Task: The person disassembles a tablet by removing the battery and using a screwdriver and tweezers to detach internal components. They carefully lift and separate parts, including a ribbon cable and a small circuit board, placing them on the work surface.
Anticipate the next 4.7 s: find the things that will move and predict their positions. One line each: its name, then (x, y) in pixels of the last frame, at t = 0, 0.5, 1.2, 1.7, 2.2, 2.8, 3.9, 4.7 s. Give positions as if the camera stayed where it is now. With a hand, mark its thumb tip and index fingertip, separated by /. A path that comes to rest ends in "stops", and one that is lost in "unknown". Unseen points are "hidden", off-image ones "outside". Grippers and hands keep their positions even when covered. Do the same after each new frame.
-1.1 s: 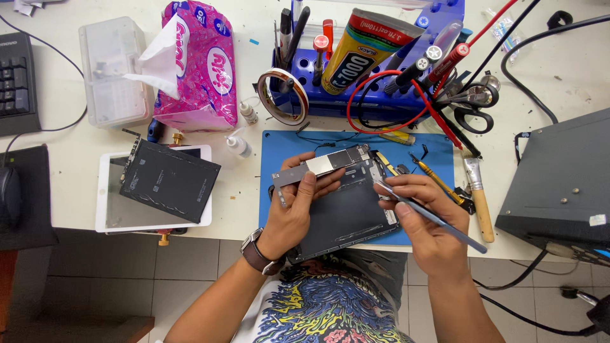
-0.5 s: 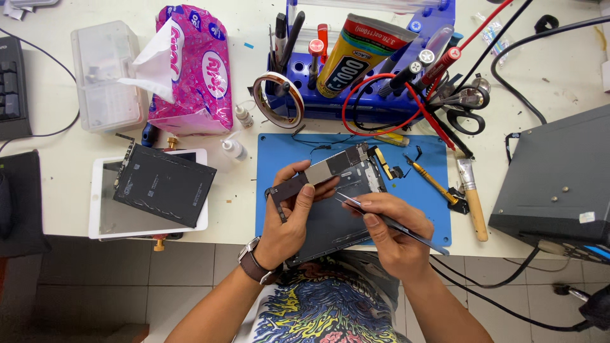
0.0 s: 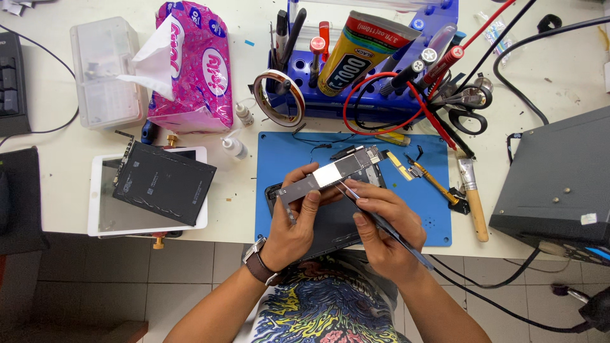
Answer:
blue metal tweezers: (385, 225) (374, 228) (375, 226) (373, 228) (361, 241) (356, 242) (367, 235) (369, 229)
left hand: (315, 190)/(320, 164) (316, 186)/(324, 168) (318, 190)/(328, 186) (317, 191)/(325, 191) (322, 195)/(329, 191) (325, 193)/(330, 180) (328, 191)/(335, 192) (315, 194)/(317, 182)
right hand: (358, 211)/(356, 200) (345, 212)/(342, 203) (346, 212)/(342, 204) (342, 213)/(340, 205) (336, 216)/(329, 212) (336, 223)/(331, 224) (344, 218)/(338, 217) (347, 214)/(343, 208)

